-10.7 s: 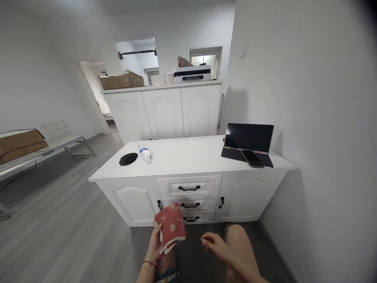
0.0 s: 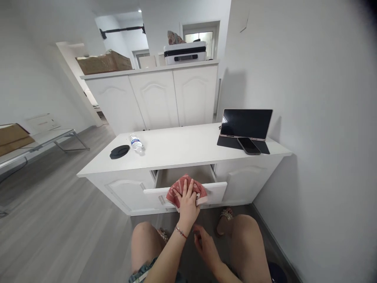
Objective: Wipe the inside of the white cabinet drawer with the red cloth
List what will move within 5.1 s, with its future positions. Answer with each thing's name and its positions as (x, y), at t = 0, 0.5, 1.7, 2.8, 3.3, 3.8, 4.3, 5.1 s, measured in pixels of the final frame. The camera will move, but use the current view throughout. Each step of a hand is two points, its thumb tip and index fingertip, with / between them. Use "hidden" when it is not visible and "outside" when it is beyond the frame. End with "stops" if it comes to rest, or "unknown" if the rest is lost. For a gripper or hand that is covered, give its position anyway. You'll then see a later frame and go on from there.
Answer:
red patterned cloth: (187, 191) (208, 189) (160, 202) (204, 207) (206, 192) (170, 194) (140, 228) (152, 257)
white drawer with black handle: (185, 195) (185, 195) (185, 195) (185, 195) (185, 195) (187, 195) (186, 188) (186, 176)
left hand: (195, 201)/(200, 198) (217, 200)/(221, 198) (160, 212)/(170, 208) (200, 203)/(197, 202) (191, 192)/(195, 185) (155, 203)/(160, 195) (132, 238)/(133, 227) (141, 263)/(145, 251)
right hand: (198, 236)/(192, 228) (202, 259)/(196, 247) (198, 265)/(192, 257) (205, 265)/(199, 256) (207, 261)/(201, 252) (196, 210)/(193, 202) (187, 195)/(184, 192) (188, 194)/(186, 186)

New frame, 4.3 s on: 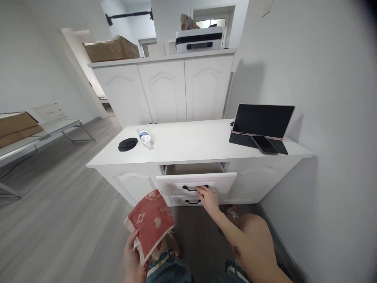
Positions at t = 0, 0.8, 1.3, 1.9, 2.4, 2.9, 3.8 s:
red patterned cloth: (151, 222) (163, 252) (162, 264) (166, 258) (162, 257) (158, 255) hidden
white drawer with black handle: (196, 185) (194, 173) stops
white drawer with black handle: (192, 200) (192, 200) (192, 200) (194, 193) (195, 195) (199, 210) (208, 220)
left hand: (143, 232)/(143, 221) (152, 257)/(156, 246) (154, 269)/(155, 262) (158, 260)/(158, 258) unknown
right hand: (197, 192)/(194, 189) (198, 191)/(195, 183) (204, 228)/(201, 224) (200, 198)/(195, 191) (196, 200)/(193, 195) (197, 214)/(195, 214) (199, 236)/(198, 237)

